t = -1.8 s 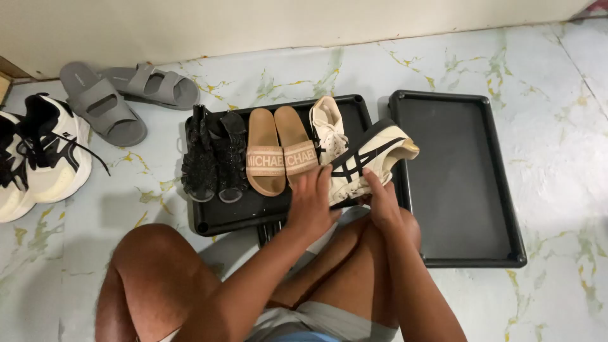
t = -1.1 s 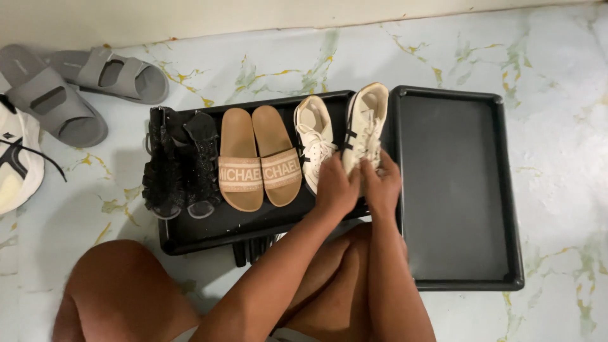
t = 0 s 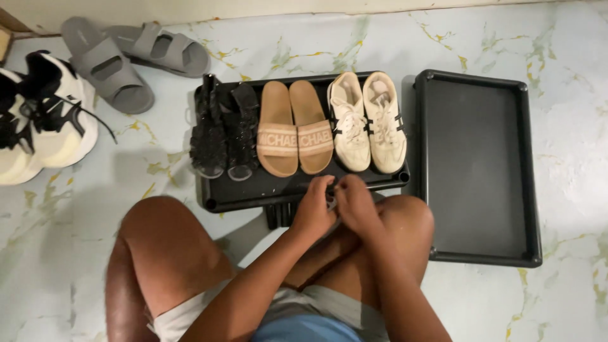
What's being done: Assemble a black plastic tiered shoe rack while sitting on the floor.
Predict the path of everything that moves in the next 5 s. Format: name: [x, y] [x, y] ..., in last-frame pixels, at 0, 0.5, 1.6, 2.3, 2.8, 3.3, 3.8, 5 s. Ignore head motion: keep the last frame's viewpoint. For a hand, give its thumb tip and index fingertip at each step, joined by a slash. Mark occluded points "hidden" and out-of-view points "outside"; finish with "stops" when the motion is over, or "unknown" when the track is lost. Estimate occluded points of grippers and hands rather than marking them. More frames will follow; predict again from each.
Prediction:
black plastic shelf tray: [478, 166] [478, 166] [503, 167] [512, 178] [509, 119] [267, 102] [115, 106] [16, 185]
left hand: [336, 205]/[331, 177] [314, 219]/[314, 211] [444, 193]/[434, 174] [443, 190]/[429, 166] [445, 143]/[406, 118] [254, 154]/[248, 140] [152, 151]/[152, 145] [100, 179]/[119, 173]
right hand: [339, 188]/[342, 185] [331, 203]/[333, 195] [458, 219]/[469, 236] [470, 254]/[477, 260] [497, 218]/[506, 210] [397, 147]/[387, 149] [287, 191]/[293, 192] [253, 227]/[263, 208]

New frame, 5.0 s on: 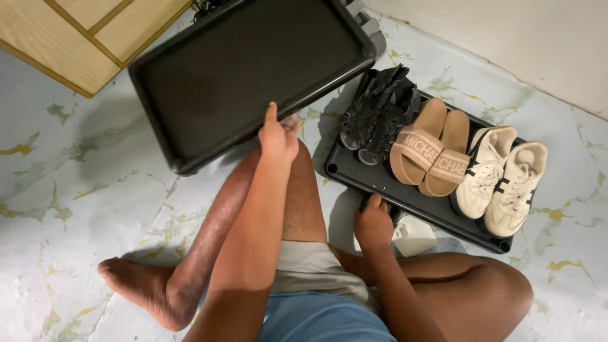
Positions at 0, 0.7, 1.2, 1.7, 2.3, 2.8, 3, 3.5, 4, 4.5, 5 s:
black plastic shelf tray: [252, 76] [229, 82] stops
black plastic pole: [367, 203] [326, 188] [335, 191] [345, 206] [338, 147] [341, 150] stops
black plastic pole: hidden hidden hidden hidden hidden hidden hidden [382, 215] [384, 222] [365, 217] [351, 224]
black plastic pole: hidden hidden hidden hidden hidden hidden hidden hidden hidden [350, 198] [333, 200]
left hand: [273, 104]/[280, 108] [322, 124]/[319, 126] [328, 122]/[325, 124] [344, 138]/[338, 137] [347, 128]/[355, 121] [349, 139]/[349, 148] [349, 147]/[347, 157] [368, 150]/[344, 137] [408, 203]/[406, 198] [349, 214]/[350, 210] [334, 214]/[339, 210]
right hand: [356, 211]/[375, 201] [323, 202]/[345, 205] [326, 197]/[340, 199] [343, 229]/[352, 232] [329, 172]/[336, 160] [329, 168]/[334, 155] [332, 167]/[334, 158] [374, 210]/[387, 217] [369, 222]/[397, 217] [351, 222]/[363, 212] [357, 223]/[355, 216]

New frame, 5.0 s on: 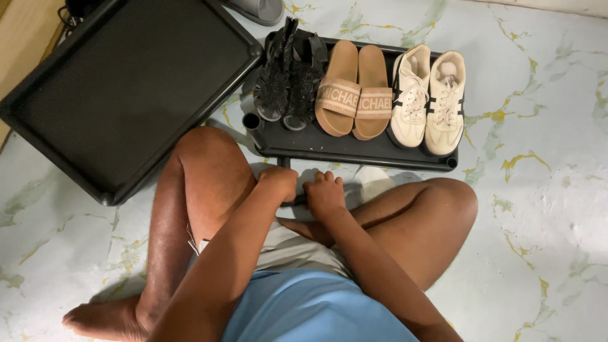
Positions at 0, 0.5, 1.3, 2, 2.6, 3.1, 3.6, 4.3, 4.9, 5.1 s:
black plastic pole: [306, 199] [347, 183] [461, 181] [515, 155] [512, 153] [504, 157] [498, 157] [495, 151] stops
black plastic pole: [285, 181] [295, 184] [330, 181] [330, 181] [330, 181] [330, 181] [330, 181] [330, 181] [292, 184] [297, 176]
left hand: [286, 194]/[291, 189] [304, 209]/[303, 209] [419, 158]/[454, 144] [467, 163]/[480, 157] [472, 160]/[470, 161] [464, 162]/[460, 162] [451, 168]/[458, 154] [351, 182]/[347, 174] [280, 158]/[259, 145] [271, 145]/[251, 123]
right hand: [310, 195]/[308, 189] [332, 194]/[333, 180] [453, 156]/[440, 147] [479, 158]/[495, 153] [482, 152]/[488, 155] [473, 155]/[479, 160] [458, 160]/[470, 167] [367, 168]/[372, 171] [313, 198]/[315, 190] [320, 202]/[322, 191]

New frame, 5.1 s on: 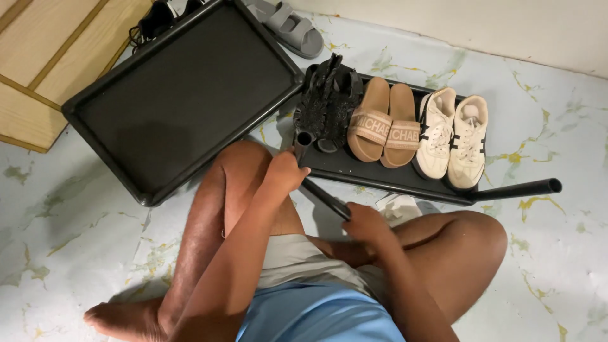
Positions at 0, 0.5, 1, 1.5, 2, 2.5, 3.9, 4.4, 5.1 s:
black plastic shelf tray: [183, 97] [183, 97] [183, 97] [187, 95] [176, 102] [174, 115] stops
black plastic pole: [326, 198] [353, 164] [328, 141] [323, 139] [325, 140] [347, 112] [367, 89] [385, 101] [409, 124]
black plastic pole: hidden hidden hidden hidden hidden [290, 96] [319, 47] [319, 56] [317, 54]
left hand: [306, 166]/[289, 145] [292, 173]/[304, 159] [289, 149]/[276, 126] [289, 117]/[269, 93] [274, 121]/[269, 109] [289, 125]/[289, 97] [332, 54]/[321, 51] [327, 69]/[320, 67] [346, 115]/[325, 116]
right hand: [346, 225]/[348, 215] [356, 184]/[366, 194] [336, 164]/[338, 165] [334, 162]/[335, 159] [335, 162]/[334, 157] [351, 147]/[346, 135] [360, 97]/[365, 81] [391, 100]/[392, 89] [424, 120]/[420, 112]

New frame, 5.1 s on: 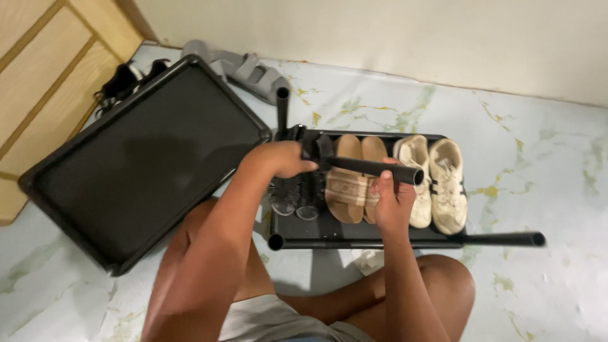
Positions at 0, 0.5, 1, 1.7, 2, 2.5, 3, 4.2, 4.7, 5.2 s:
black plastic shelf tray: [144, 161] [144, 161] [144, 161] [144, 161] [144, 161] [144, 161] [144, 161] [177, 150] [178, 142] [229, 71]
black plastic pole: [375, 169] [458, 153] [453, 120] [470, 144] [470, 148] [463, 129] stops
left hand: [310, 164]/[291, 163] [436, 155]/[440, 147] [469, 128]/[466, 120] [463, 140]/[473, 133] [461, 140]/[467, 134] [449, 119]/[451, 107] [343, 171]/[335, 157] [133, 243]/[146, 245] [109, 261]/[114, 265] [89, 245]/[98, 241]
right hand: [386, 171]/[383, 161] [471, 148]/[477, 137] [492, 144]/[488, 141] [480, 133]/[500, 123] [476, 129]/[485, 124] [483, 132]/[502, 126] [375, 165]/[378, 160] [158, 223]/[176, 213] [180, 223]/[191, 224] [215, 180]/[217, 171]

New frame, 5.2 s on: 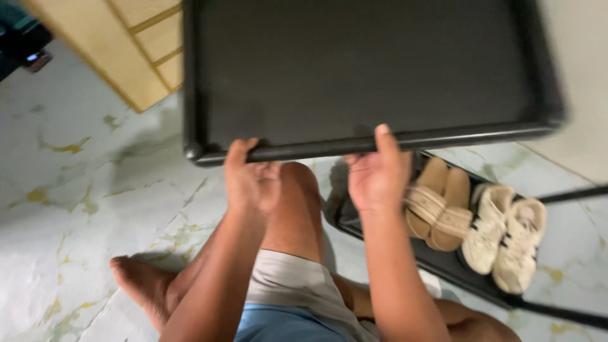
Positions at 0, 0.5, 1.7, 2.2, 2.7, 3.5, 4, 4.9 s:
black plastic shelf tray: [366, 57] [549, 159] [513, 168] [491, 170] [428, 157] [414, 157] [401, 192] [387, 226]
black plastic pole: [565, 314] [565, 314] [565, 314] [565, 314] [588, 309] hidden hidden hidden
left hand: [248, 141]/[253, 141] [359, 130]/[379, 164] [389, 157]/[384, 135] [440, 168]/[438, 129] outside outside outside outside
right hand: [382, 128]/[379, 123] [585, 233]/[575, 223] [556, 258]/[549, 256] [545, 258]/[529, 254] [605, 326]/outside outside outside [574, 240]/[568, 232]

